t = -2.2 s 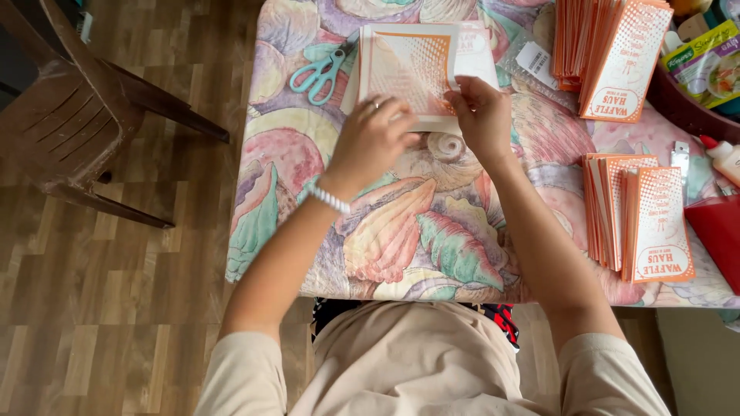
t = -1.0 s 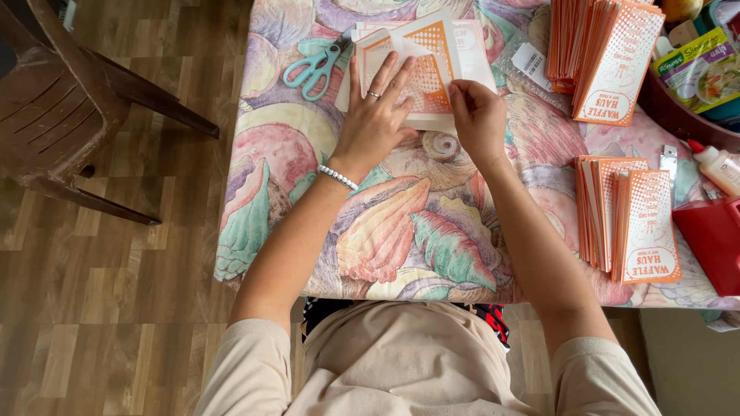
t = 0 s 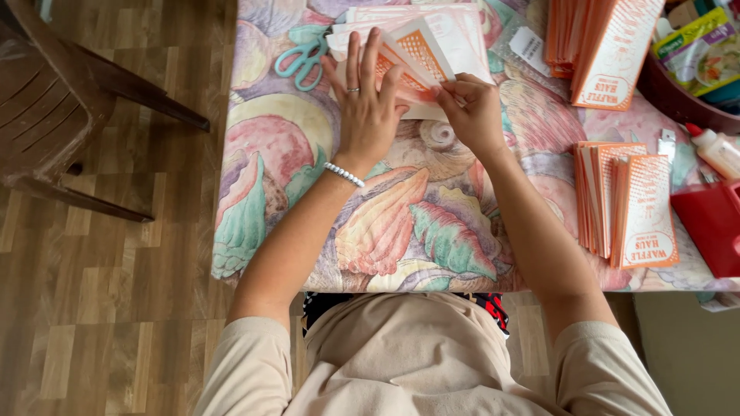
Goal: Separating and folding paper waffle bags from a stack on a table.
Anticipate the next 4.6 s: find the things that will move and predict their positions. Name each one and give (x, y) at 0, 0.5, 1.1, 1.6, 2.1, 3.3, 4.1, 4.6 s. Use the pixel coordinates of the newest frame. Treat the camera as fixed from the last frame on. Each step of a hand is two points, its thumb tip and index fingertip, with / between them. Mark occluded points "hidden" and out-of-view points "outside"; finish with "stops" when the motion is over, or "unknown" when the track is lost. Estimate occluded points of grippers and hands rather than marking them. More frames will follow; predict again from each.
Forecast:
bunch of orange-printed white waffle bag sheets: (405, 67) (420, 49) (462, 204) (456, 159) (437, 190) (456, 226) (431, 191) (433, 183)
left hand: (410, 101)/(402, 77) (435, 118)/(414, 88) (421, 197)/(407, 165) (405, 170)/(395, 170) (371, 191)/(377, 188) (438, 191)/(446, 193) (355, 178)/(365, 177) (355, 175)/(363, 181)
right hand: (435, 89)/(437, 101) (453, 83)/(461, 85) (481, 265)/(529, 246) (475, 182)/(501, 170) (480, 191)/(501, 169) (462, 228)/(546, 132) (475, 191)/(492, 182) (474, 188)/(494, 178)

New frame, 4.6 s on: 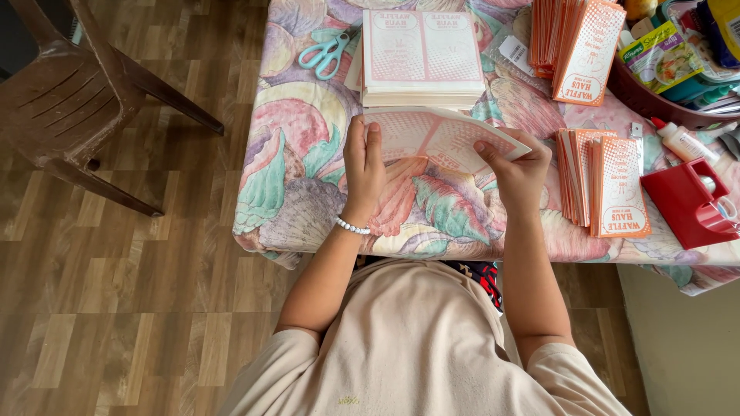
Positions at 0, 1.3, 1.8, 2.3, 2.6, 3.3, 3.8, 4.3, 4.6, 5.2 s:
bunch of orange-printed white waffle bag sheets: (437, 136) (438, 157) (438, 147) (436, 150) (432, 149) (443, 196) (434, 191) stops
left hand: (372, 124)/(378, 133) (383, 141)/(385, 149) (375, 137)/(381, 140) (373, 140)/(381, 140) (372, 140)/(381, 139) (389, 157)/(381, 136) (378, 148)/(385, 144) (378, 147)/(388, 147) (382, 149)/(388, 153) (383, 149)/(383, 155)
right hand: (471, 144)/(487, 136) (478, 135)/(478, 124) (492, 149)/(523, 113) (493, 150)/(540, 110) (452, 132)/(458, 114) (452, 136)/(451, 135) (435, 142)/(434, 139) (434, 142)/(440, 148) (433, 149)/(437, 152) (429, 150)/(420, 147)

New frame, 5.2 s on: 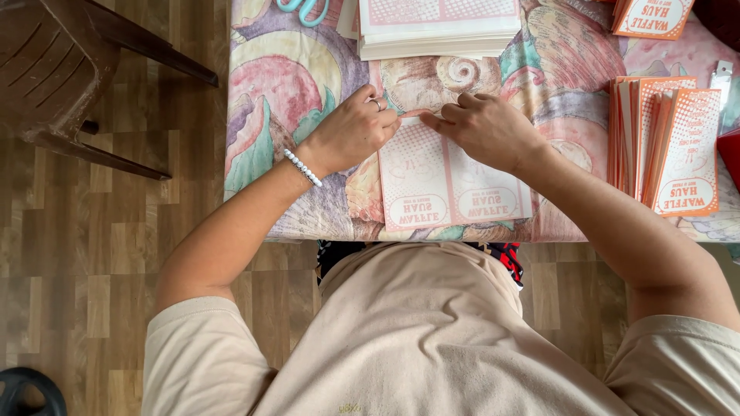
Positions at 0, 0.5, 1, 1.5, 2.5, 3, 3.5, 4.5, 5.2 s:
left hand: (388, 123)/(388, 130) (348, 120)/(356, 122) (400, 148)/(420, 113) (407, 143)/(425, 117) (428, 137)/(449, 116) (443, 141)/(465, 107) (447, 135)/(457, 111) (456, 128)/(471, 107) (459, 118)/(470, 112)
right hand: (444, 125)/(434, 120) (447, 125)/(426, 121) (453, 123)/(459, 126) (464, 120)/(470, 125) (486, 118)/(485, 119) (493, 113)/(491, 114) (495, 115)/(475, 110) (533, 112)/(495, 109) (581, 148)/(585, 104)

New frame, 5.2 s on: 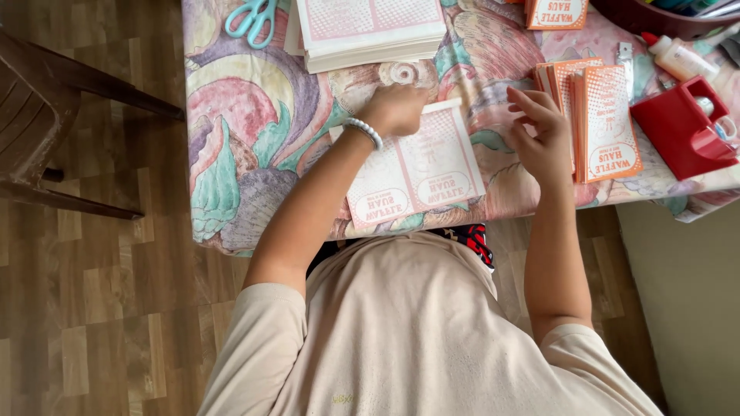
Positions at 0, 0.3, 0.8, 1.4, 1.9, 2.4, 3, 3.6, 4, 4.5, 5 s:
bunch of orange-printed white waffle bag sheets: (407, 165) (436, 108) (400, 99) (421, 169) (401, 168) stops
left hand: (410, 116)/(420, 110) (401, 90)/(401, 76) (337, 102)/(344, 81) (350, 151)/(349, 183) (347, 143)/(345, 168) (337, 153)/(343, 128) (340, 156)/(341, 123) (335, 119)/(337, 103) (334, 120)/(343, 106) (335, 121)/(338, 125) (341, 120)/(336, 133)
right hand: (518, 126)/(512, 86) (557, 115)/(570, 51) (430, 95)/(460, 52) (451, 131)/(505, 63) (355, 115)/(347, 49) (344, 120)/(322, 83) (347, 114)/(326, 84) (348, 114)/(323, 81) (370, 107)/(339, 89) (363, 115)/(365, 124) (359, 115)/(370, 127)

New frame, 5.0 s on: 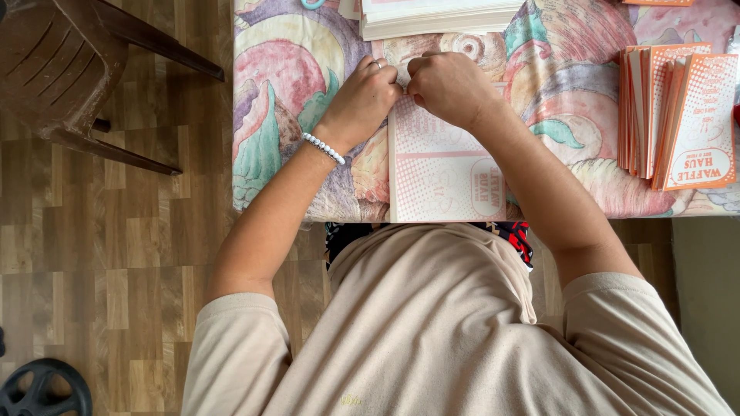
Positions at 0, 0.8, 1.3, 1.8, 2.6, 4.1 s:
left hand: (392, 91)/(385, 106) (377, 105)/(394, 91) (383, 105)/(393, 92) (400, 112)/(416, 76) (413, 104)/(425, 86) (430, 105)/(450, 89)
right hand: (412, 87)/(422, 102) (437, 94)/(431, 88) (425, 97)/(434, 96) (452, 91)/(453, 91) (457, 91)/(439, 85) (478, 93)/(464, 85)

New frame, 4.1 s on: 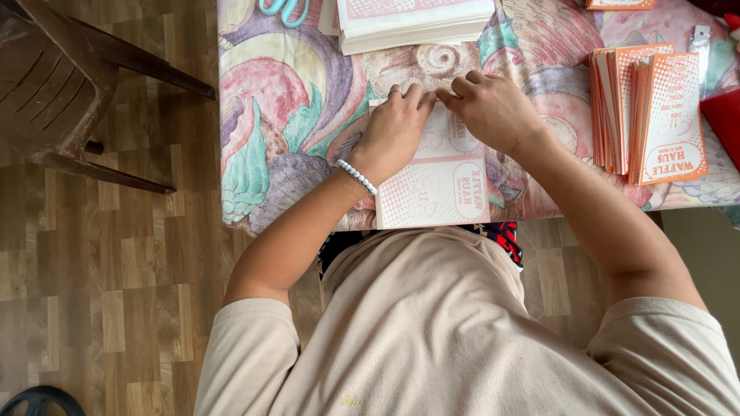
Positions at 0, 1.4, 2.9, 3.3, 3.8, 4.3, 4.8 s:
bunch of orange-printed white waffle bag sheets: (430, 159) (447, 155) (456, 225) (455, 174) (428, 198) (408, 205) (444, 253)
left hand: (410, 114)/(428, 98) (425, 128)/(420, 63) (420, 160)/(425, 179) (420, 186)/(399, 159) (413, 165)/(416, 158) (407, 151)/(415, 158) (406, 171)/(424, 172)
right hand: (456, 101)/(443, 94) (466, 155)/(476, 136) (453, 199)/(458, 92) (458, 165)/(484, 82) (463, 208)/(461, 183) (442, 236)/(443, 233) (453, 229)/(470, 233)

